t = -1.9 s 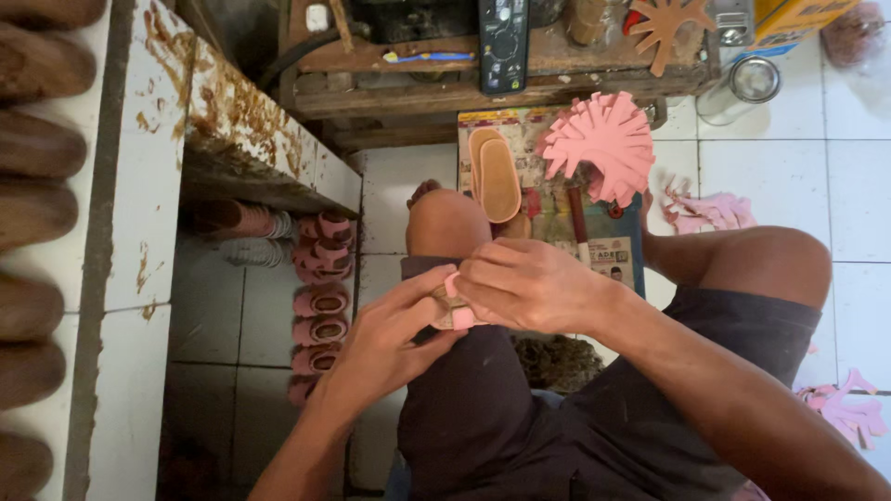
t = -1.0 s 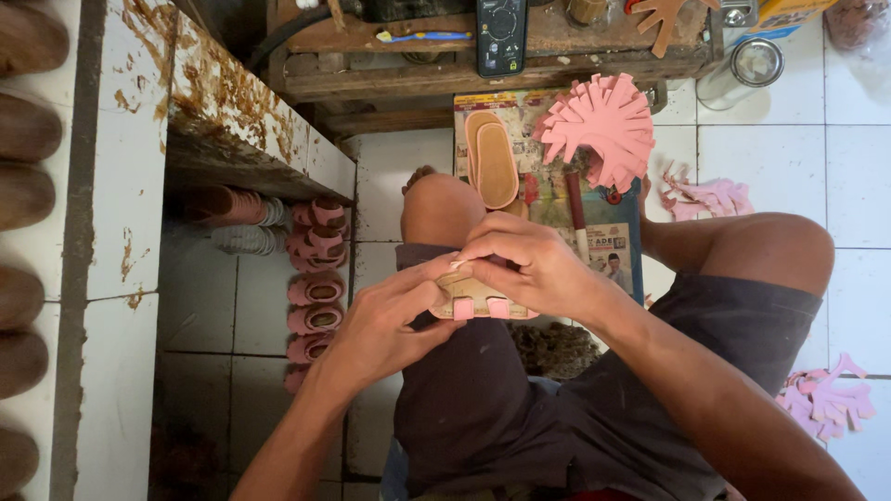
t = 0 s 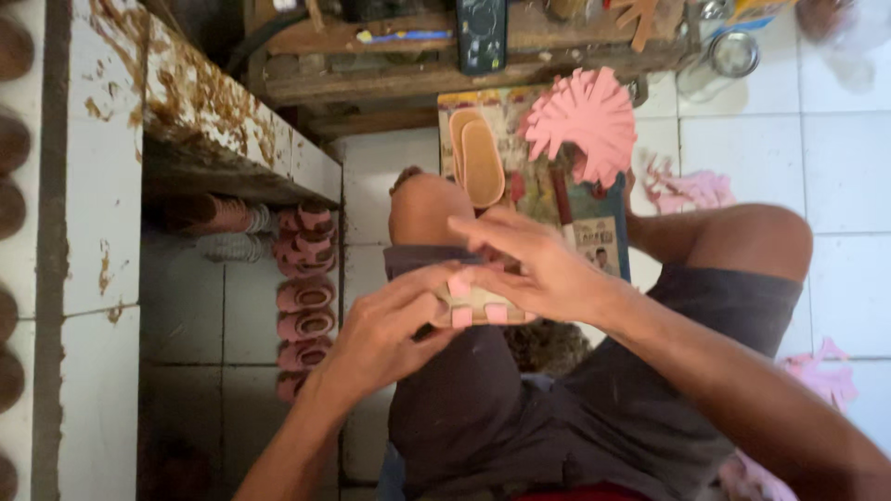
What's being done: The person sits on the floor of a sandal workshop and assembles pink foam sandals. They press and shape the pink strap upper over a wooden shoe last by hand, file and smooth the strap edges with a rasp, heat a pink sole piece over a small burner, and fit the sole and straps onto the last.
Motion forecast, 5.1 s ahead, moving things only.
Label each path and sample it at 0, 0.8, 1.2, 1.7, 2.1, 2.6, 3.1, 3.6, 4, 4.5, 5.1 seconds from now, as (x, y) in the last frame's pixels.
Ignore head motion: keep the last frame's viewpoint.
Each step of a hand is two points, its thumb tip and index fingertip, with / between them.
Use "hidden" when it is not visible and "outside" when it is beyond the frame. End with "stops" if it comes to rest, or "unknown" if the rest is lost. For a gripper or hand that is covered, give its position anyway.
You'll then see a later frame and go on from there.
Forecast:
pink strap sandal on a wooden last: (477, 299) (543, 246) (538, 258) (542, 308) (547, 383) (547, 413) (571, 410) (520, 295) (559, 325) (552, 332) (546, 307)
left hand: (458, 329)/(437, 315) (549, 325)/(497, 258) (520, 300)/(504, 238) (519, 305)/(529, 263) (518, 354)/(546, 339) (528, 382)/(535, 394) (590, 429)/(581, 372) (462, 262)/(528, 235) (602, 368)/(538, 299) (521, 301)/(576, 309) (526, 301)/(535, 257)
right hand: (471, 278)/(452, 227) (567, 290)/(543, 239) (553, 303)/(543, 248) (598, 308)/(567, 264) (564, 374)/(551, 324) (567, 390)/(542, 352) (590, 424)/(578, 379) (578, 387)/(581, 350) (598, 303)/(562, 296) (578, 279)/(552, 281) (590, 327)/(590, 273)

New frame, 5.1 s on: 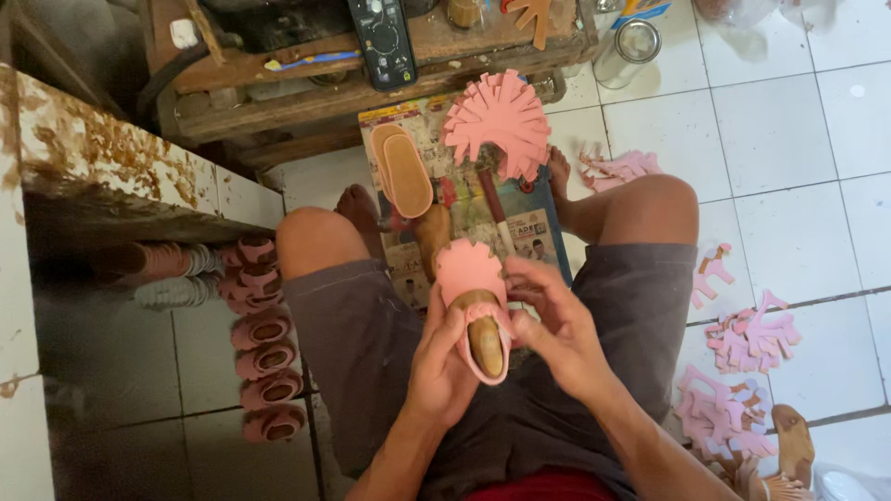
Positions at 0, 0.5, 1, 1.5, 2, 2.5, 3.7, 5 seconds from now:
pink strap sandal on a wooden last: (473, 306) (457, 317) (457, 393) (331, 275) (353, 270) (367, 261) (365, 276) (352, 271)
rasp tool with a dark red handle: (496, 209) (496, 209) (496, 209) (485, 220) (405, 289) (379, 307) (365, 258) (421, 277)
left hand: (450, 304)/(459, 260) (453, 349)/(426, 280) (429, 366)/(459, 312) (299, 253)/(298, 218) (341, 243)/(332, 211) (361, 248)/(346, 211) (351, 244)/(349, 211) (325, 247)/(322, 210)
right hand: (515, 319)/(509, 267) (489, 340)/(492, 274) (487, 276)/(495, 253) (484, 228)/(474, 213) (424, 297)/(406, 266) (425, 299)/(407, 271) (409, 280)/(397, 250) (440, 287)/(432, 261)

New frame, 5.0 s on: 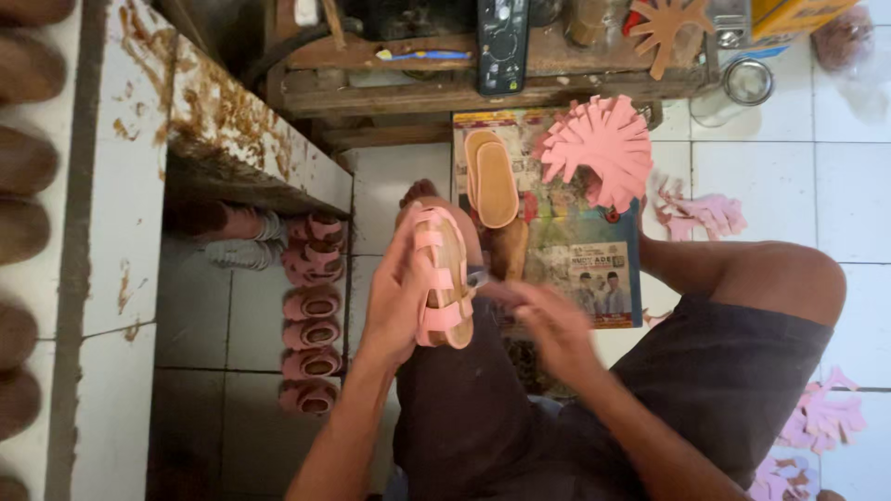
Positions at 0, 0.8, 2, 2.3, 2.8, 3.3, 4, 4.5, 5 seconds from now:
pink strap sandal on a wooden last: (443, 276) (448, 292) (458, 265) (453, 269) (454, 267) (452, 286) (459, 294) (481, 308) (482, 297)
rasp tool with a dark red handle: (504, 292) (466, 283) (477, 297) (503, 280) (472, 282) (503, 271) (503, 303) (547, 269) (564, 247)
left hand: (425, 248)/(423, 209) (476, 308)/(472, 245) (478, 313)/(479, 233) (479, 305)/(476, 231) (475, 307)/(474, 235) (481, 315)/(473, 244) (481, 314)/(483, 250) (494, 328)/(503, 259) (474, 270)/(495, 254)
right hand: (519, 306)/(515, 277) (510, 294)/(502, 262) (518, 292)/(515, 261) (522, 284)/(516, 251) (505, 295)/(496, 266) (519, 286)/(510, 253) (525, 310)/(520, 280) (543, 292)/(532, 266) (576, 279)/(576, 248)

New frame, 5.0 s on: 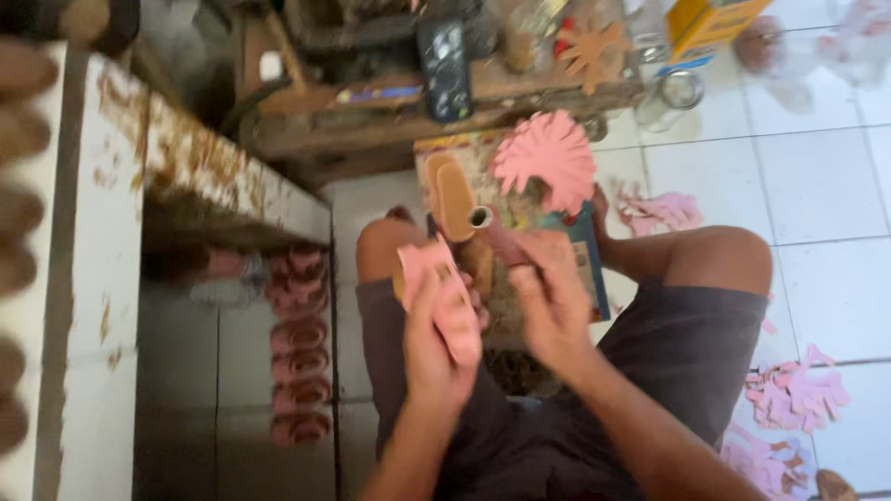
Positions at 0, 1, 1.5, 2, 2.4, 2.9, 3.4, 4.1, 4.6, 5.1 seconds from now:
pink strap sandal on a wooden last: (440, 296) (436, 293) (416, 296) (393, 279) (396, 280) (397, 285) (402, 288) (404, 292) stops
rasp tool with a dark red handle: (503, 242) (476, 356) (486, 326) (408, 325) (410, 324) (444, 311) (435, 287) (446, 270) (404, 268) (434, 250)
left hand: (428, 272)/(449, 258) (418, 267)/(435, 262) (397, 270)/(417, 252) (382, 254)/(353, 235) (386, 254)/(360, 233) (389, 257)/(364, 233) (395, 258)/(375, 230) (395, 263)/(378, 236) stops
right hand: (520, 271)/(515, 243) (518, 342)/(513, 314) (517, 330)/(505, 303) (454, 324)/(438, 304) (462, 327)/(446, 304) (476, 312)/(462, 288) (471, 295)/(453, 269) (480, 282)/(466, 254) (465, 283)/(455, 260) (470, 266)/(458, 239)

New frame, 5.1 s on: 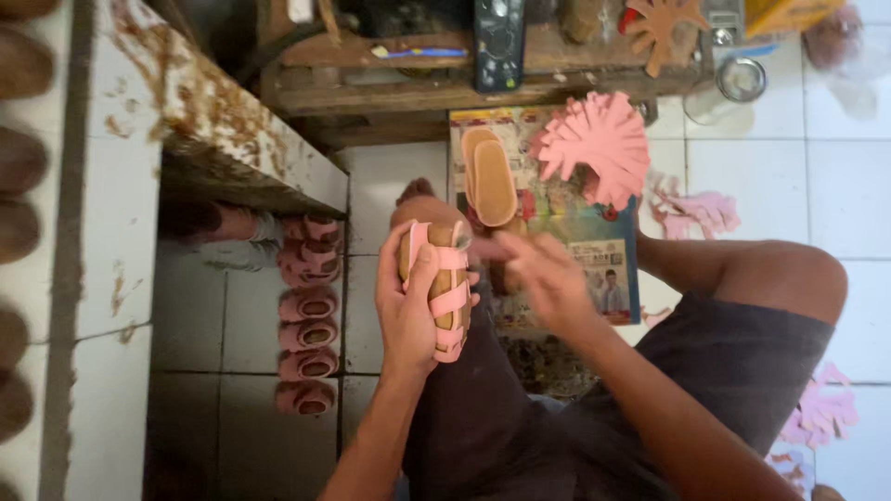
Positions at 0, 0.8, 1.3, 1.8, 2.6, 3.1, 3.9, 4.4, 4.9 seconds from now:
pink strap sandal on a wooden last: (439, 288) (440, 283) (553, 311) (311, 312) hidden hidden hidden hidden hidden
rasp tool with a dark red handle: (487, 246) (499, 266) (680, 295) (655, 243) (583, 242) (562, 237) (581, 254) stops
pink sole piece with a tan face: (494, 182) (494, 182) (494, 182) (494, 182) (494, 182) (493, 185) (612, 50) outside outside
pink sole piece: hidden hidden hidden hidden hidden outside outside outside (447, 143)
left hand: (429, 250)/(418, 222) (453, 255)/(437, 223) (452, 303)/(453, 255) (275, 310)/(286, 305) (288, 201)/(271, 188) (495, 178)/(481, 130) outside outside (448, 166)/(425, 114)
right hand: (511, 261)/(503, 231) (530, 288)/(523, 257) (577, 348)/(574, 295) (604, 260)/(599, 242) (563, 237)/(574, 214) (573, 224)/(597, 196) (613, 82)/(603, 77) outside (488, 289)/(509, 239)

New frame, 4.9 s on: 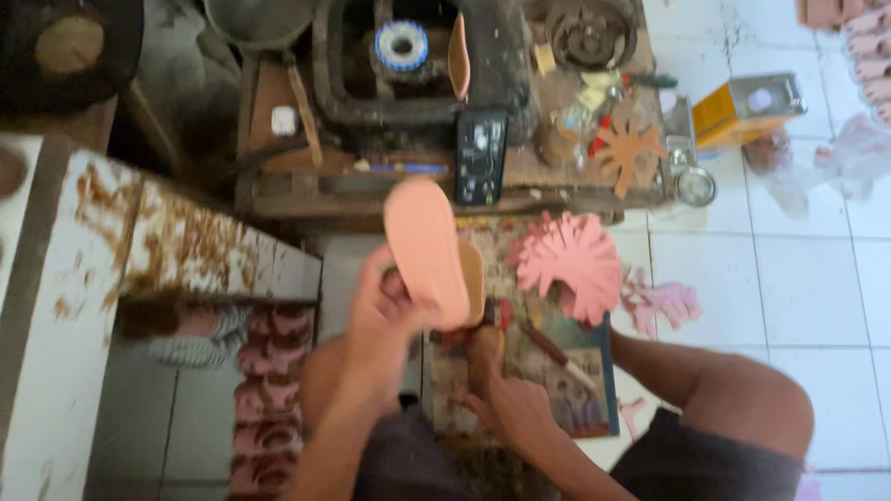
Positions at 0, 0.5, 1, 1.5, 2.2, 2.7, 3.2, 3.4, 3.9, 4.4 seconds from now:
pink sole piece: (426, 250) (460, 353) (512, 353) (506, 347) hidden hidden (536, 329) (546, 352) (537, 357) hidden
bare wooden shoe last: (486, 359) (520, 409) (604, 487) (579, 460) (619, 343) (598, 294) (626, 457) outside outside (542, 474)
pink strap upper with a tan underside: (572, 260) (572, 260) (572, 260) (572, 260) (575, 248) (723, 216) (672, 407) (687, 441) (693, 466) (648, 413)
left hand: (431, 306)/(408, 250) (494, 442)/(468, 378) outside/(539, 395) outside/(541, 382) (621, 400)/(623, 307) (611, 319)/(588, 244) outside/(579, 369) outside/(596, 408) outside/(589, 431) (552, 496)/(489, 377)
right hand: (466, 402)/(488, 345) (535, 449)/(550, 402) outside/(630, 467) (582, 480)/(611, 446) (575, 265)/(577, 248) (744, 235)/(758, 216) (600, 469)/(653, 444) outside/(667, 480) outside (659, 475)/(715, 423)

